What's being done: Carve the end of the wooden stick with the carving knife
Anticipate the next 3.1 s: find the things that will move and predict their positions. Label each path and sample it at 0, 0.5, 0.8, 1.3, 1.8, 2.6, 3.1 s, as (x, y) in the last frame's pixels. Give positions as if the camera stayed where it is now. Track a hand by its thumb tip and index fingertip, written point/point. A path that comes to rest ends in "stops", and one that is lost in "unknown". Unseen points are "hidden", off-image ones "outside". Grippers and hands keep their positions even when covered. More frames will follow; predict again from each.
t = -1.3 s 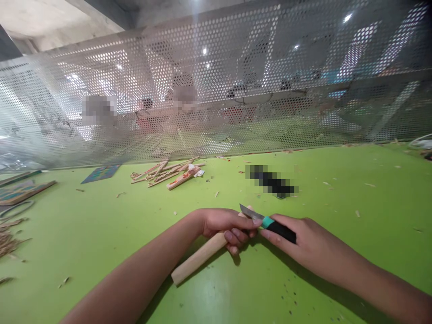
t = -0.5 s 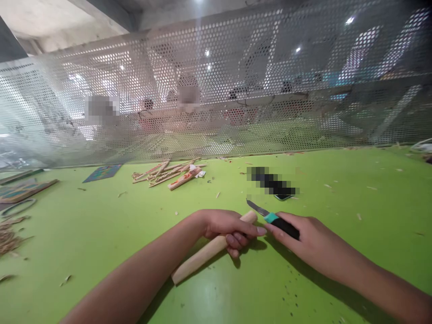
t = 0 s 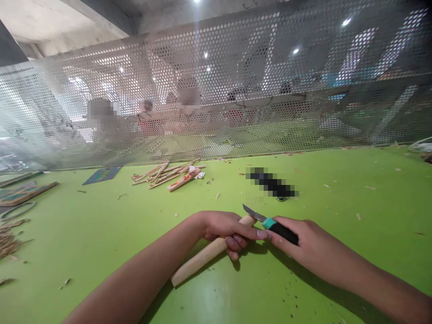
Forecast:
left hand: (270, 242)/(254, 244) (270, 247)/(260, 249) (270, 245)/(259, 247) (275, 243)/(257, 245) (276, 233)/(248, 238) (270, 217)/(246, 237) (270, 213)/(249, 238)
right hand: (265, 232)/(273, 243) (262, 240)/(271, 250) (263, 239)/(272, 248) (265, 238)/(274, 247) (266, 227)/(272, 236) (262, 231)/(264, 235) (261, 237)/(261, 238)

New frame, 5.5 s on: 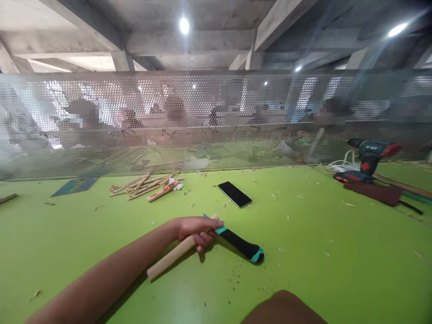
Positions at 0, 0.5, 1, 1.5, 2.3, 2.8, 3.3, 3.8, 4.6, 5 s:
black and teal carving knife: (236, 240) (235, 239) (224, 231) (230, 231) stops
left hand: (226, 225)/(207, 232) (224, 225)/(210, 232) (226, 230)/(232, 237) (223, 225)/(212, 234) (222, 224)/(216, 234) stops

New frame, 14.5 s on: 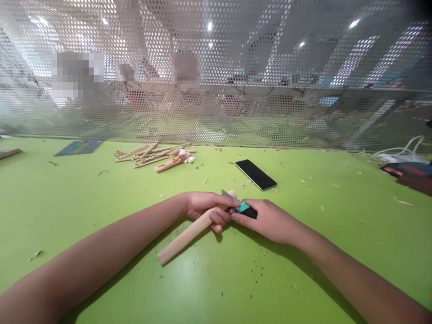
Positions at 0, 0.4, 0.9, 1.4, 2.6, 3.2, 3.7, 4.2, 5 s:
left hand: (242, 206)/(231, 213) (242, 206)/(231, 213) (244, 205)/(230, 213) (247, 201)/(225, 210) (243, 211)/(224, 217) stops
right hand: (231, 216)/(240, 220) (231, 215)/(240, 219) (229, 214)/(240, 219) (232, 207)/(245, 216) (236, 212)/(241, 218) stops

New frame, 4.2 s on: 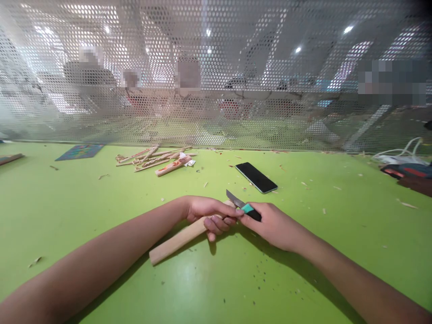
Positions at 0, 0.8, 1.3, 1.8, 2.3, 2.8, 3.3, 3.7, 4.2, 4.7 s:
right hand: (237, 215)/(243, 223) (239, 216)/(242, 225) (238, 216)/(241, 224) (239, 216)/(240, 223) (239, 216)/(240, 223) (239, 210)/(246, 219) (241, 217)/(248, 225) (241, 224)/(250, 231) (235, 223)/(246, 232) (237, 217)/(246, 227)

